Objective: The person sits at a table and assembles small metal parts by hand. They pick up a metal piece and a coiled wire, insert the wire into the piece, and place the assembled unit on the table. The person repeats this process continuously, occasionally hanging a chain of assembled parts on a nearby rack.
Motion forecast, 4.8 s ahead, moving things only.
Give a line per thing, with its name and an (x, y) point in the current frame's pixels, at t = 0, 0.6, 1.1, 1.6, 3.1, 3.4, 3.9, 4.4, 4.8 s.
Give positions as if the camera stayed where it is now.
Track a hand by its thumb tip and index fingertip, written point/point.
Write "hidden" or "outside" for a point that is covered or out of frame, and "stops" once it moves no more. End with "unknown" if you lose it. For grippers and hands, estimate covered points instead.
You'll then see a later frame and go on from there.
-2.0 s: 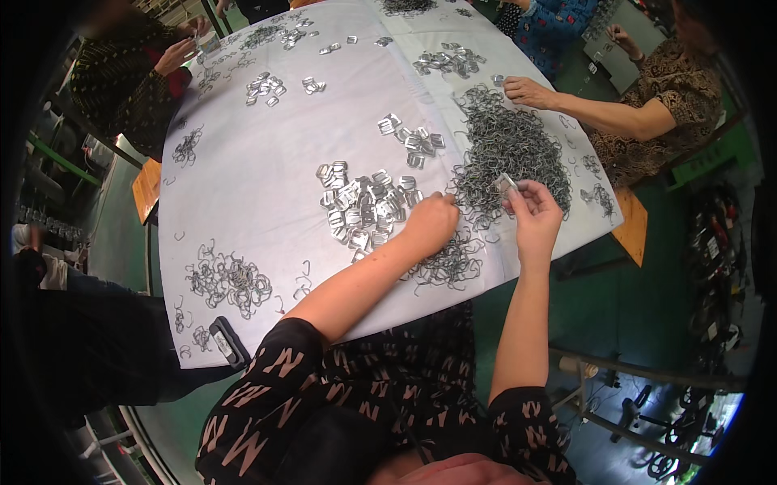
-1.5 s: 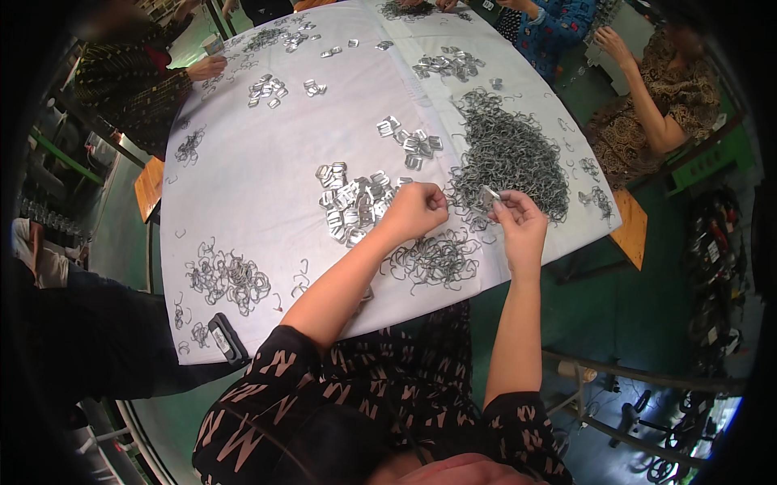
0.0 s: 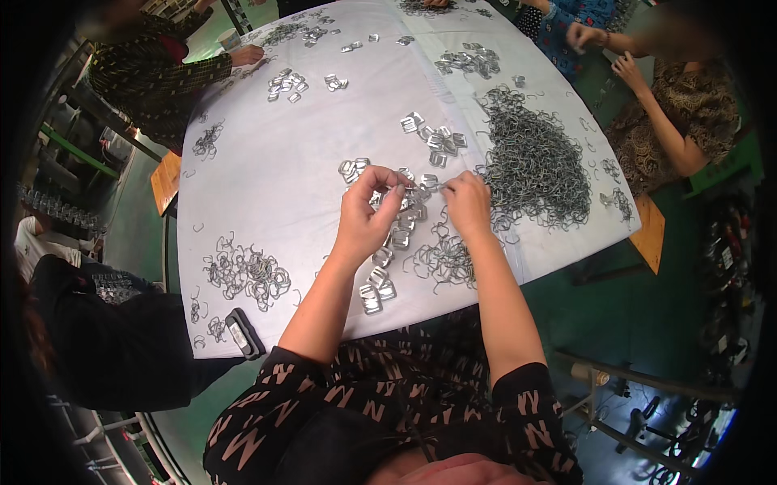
chain of linked metal plates and wire hooks: (398, 194) (468, 195) (554, 185) (567, 210) (572, 227) (553, 218) (470, 215) (397, 209) (360, 210)
slotted silver metal plate: (430, 182) (479, 178) hidden hidden hidden hidden hidden hidden hidden
left hand: (401, 191)/(398, 190) (462, 208)/(461, 196) (466, 198)/(463, 195) (455, 217)/(453, 213) (464, 180)/(465, 173) (473, 180)/(474, 178) (462, 229)/(462, 215) (389, 208)/(381, 199) (353, 211)/(343, 205)
right hand: (443, 189)/(446, 180) (475, 186)/(473, 186) (547, 189)/(548, 187) (562, 213)/(562, 208) (566, 228)/(567, 222) (546, 225)/(549, 216) (469, 225)/(469, 213) (441, 225)/(440, 212) (403, 242)/(405, 233)

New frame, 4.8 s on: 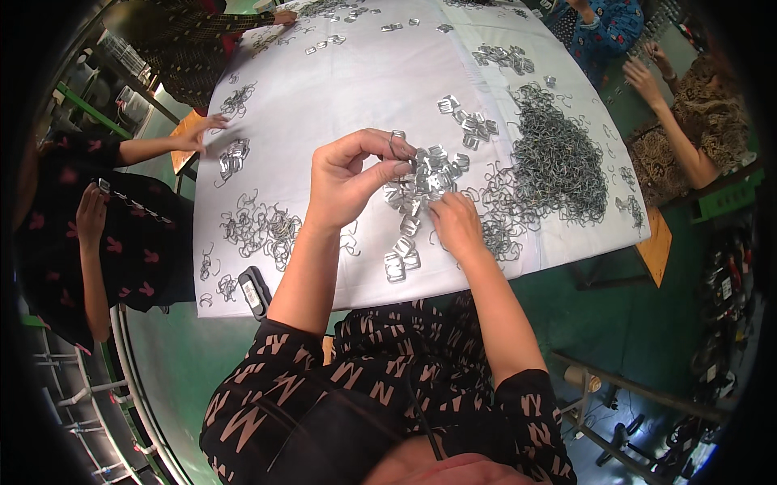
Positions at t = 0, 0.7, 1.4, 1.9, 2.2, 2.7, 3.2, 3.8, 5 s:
chain of linked metal plates and wire hooks: (410, 167) (482, 206) (558, 253) (506, 317) (491, 312) (487, 310) stops
slotted silver metal plate: hidden (485, 184) (569, 247) hidden hidden hidden hidden hidden hidden
left hand: (403, 167)/(395, 160) (471, 224)/(467, 217) (421, 218)/(409, 203) (441, 216)/(440, 212) (461, 203)/(458, 197) (477, 195)/(471, 190) (462, 203)/(458, 197) (476, 296)/(476, 291) (478, 302)/(475, 299)
right hand: (429, 217)/(432, 208) (491, 204)/(493, 198) (567, 263)/(573, 257) (518, 326)/(523, 321) (498, 320)/(501, 315) (494, 317)/(497, 313) (495, 316)/(499, 312) (492, 311)/(495, 307) (485, 312)/(488, 306)

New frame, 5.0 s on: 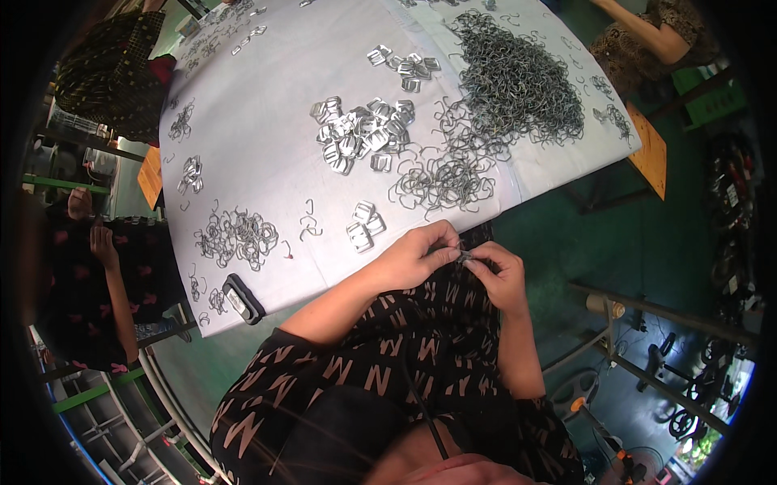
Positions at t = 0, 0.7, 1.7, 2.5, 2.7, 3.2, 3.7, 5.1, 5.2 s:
chain of linked metal plates and wire hooks: (464, 257) (444, 266) (457, 231) (468, 239) (475, 237) (471, 239) (472, 240) (455, 250) (452, 256)
slotted silver metal plate: (380, 162) (380, 161) (456, 229) hidden hidden hidden hidden hidden hidden
left hand: (455, 253)/(451, 251) (451, 276)/(451, 265) (455, 243)/(447, 237) (312, 207)/(305, 198) (279, 180)/(275, 171) (441, 144)/(435, 142) (439, 146)/(438, 145) (457, 257)/(455, 250) (455, 263)/(454, 254)
right hand: (468, 262)/(470, 255) (382, 180)/(379, 160) (469, 234)/(471, 224) (482, 243)/(486, 233) (485, 243)/(487, 234) (483, 247)/(486, 237) (482, 245)/(484, 236) (480, 213)/(478, 204) (453, 193)/(451, 179)

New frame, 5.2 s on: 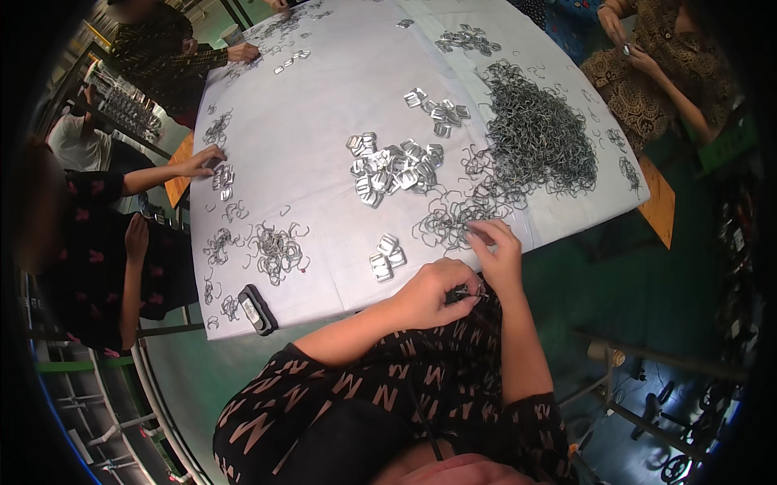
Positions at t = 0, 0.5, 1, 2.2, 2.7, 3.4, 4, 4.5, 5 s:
chain of linked metal plates and wire hooks: (467, 292) (453, 297) (454, 294) (484, 274) (509, 272) (501, 277) (478, 290) (464, 286) (478, 275)
slotted silver metal plate: hidden hidden (425, 171) (492, 267) hidden hidden hidden hidden hidden
slotted silver metal plate: hidden hidden hidden hidden hidden (436, 189) (436, 189) (449, 192) (487, 264)
left hand: (469, 299)/(469, 291) (460, 302)/(460, 294) (462, 300)/(462, 292) (466, 269)/(470, 262) (451, 184)/(452, 182) (483, 265)/(481, 262) (479, 297)/(478, 288) (468, 291)/(467, 282) (476, 287)/(474, 279)
right hand: (472, 236)/(472, 223) (421, 183)/(420, 169) (422, 182)/(425, 176) (505, 273)/(508, 268) (523, 277)/(524, 273) (512, 281)/(514, 279) (494, 251)/(496, 242) (450, 202)/(457, 201) (495, 270)/(495, 263)

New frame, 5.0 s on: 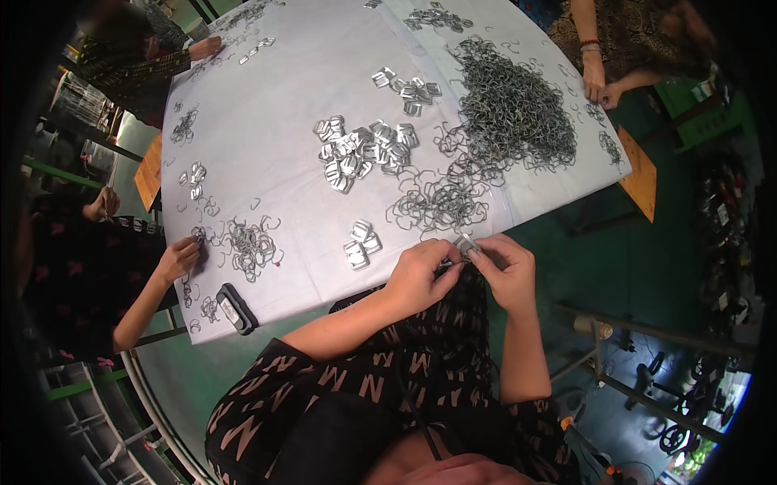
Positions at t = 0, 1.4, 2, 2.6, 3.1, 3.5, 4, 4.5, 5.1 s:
chain of linked metal plates and wire hooks: (456, 257) (479, 259) (475, 259) (468, 265) (458, 276) (452, 277) (459, 245) (470, 248) (473, 246)
slotted silver metal plate: hidden hidden hidden hidden hidden (410, 156) (466, 233) hidden hidden
left hand: (456, 269)/(452, 261) (416, 163)/(415, 160) (450, 217)/(452, 215) (461, 259)/(462, 258) (453, 286)/(457, 278) (449, 284)/(453, 278) (455, 261)/(454, 254) (418, 211)/(423, 204) (433, 223)/(435, 218)
right hand: (474, 251)/(474, 244) (494, 261)/(497, 258) (483, 261)/(490, 257) (469, 268)/(475, 263) (422, 172)/(422, 160) (409, 164)/(414, 153) (469, 237)/(469, 229) (486, 247)/(489, 238) (481, 251)/(492, 224)

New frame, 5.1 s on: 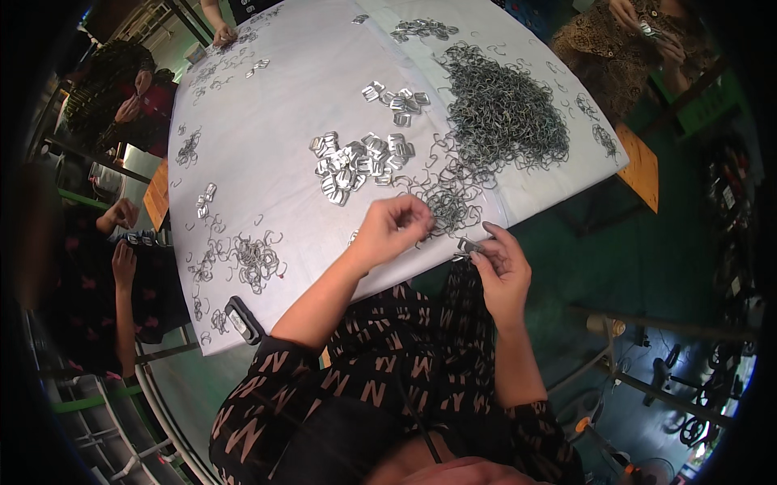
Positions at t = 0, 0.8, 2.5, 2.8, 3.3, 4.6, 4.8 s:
chain of linked metal plates and wire hooks: (467, 249) (460, 253) (462, 251) (472, 252) (479, 256) (443, 281) (428, 281)
left hand: (426, 228)/(429, 223) (449, 255)/(449, 246) (452, 266)/(453, 258) (427, 161)/(427, 159) (413, 161)/(407, 154) (439, 284)/(438, 282) (430, 280)/(430, 276)
right hand: (475, 253)/(484, 226) (465, 259)/(474, 230) (467, 254)/(474, 246) (480, 257)/(487, 251) (487, 261)/(492, 255) (387, 191)/(393, 177) (391, 175)/(398, 164)

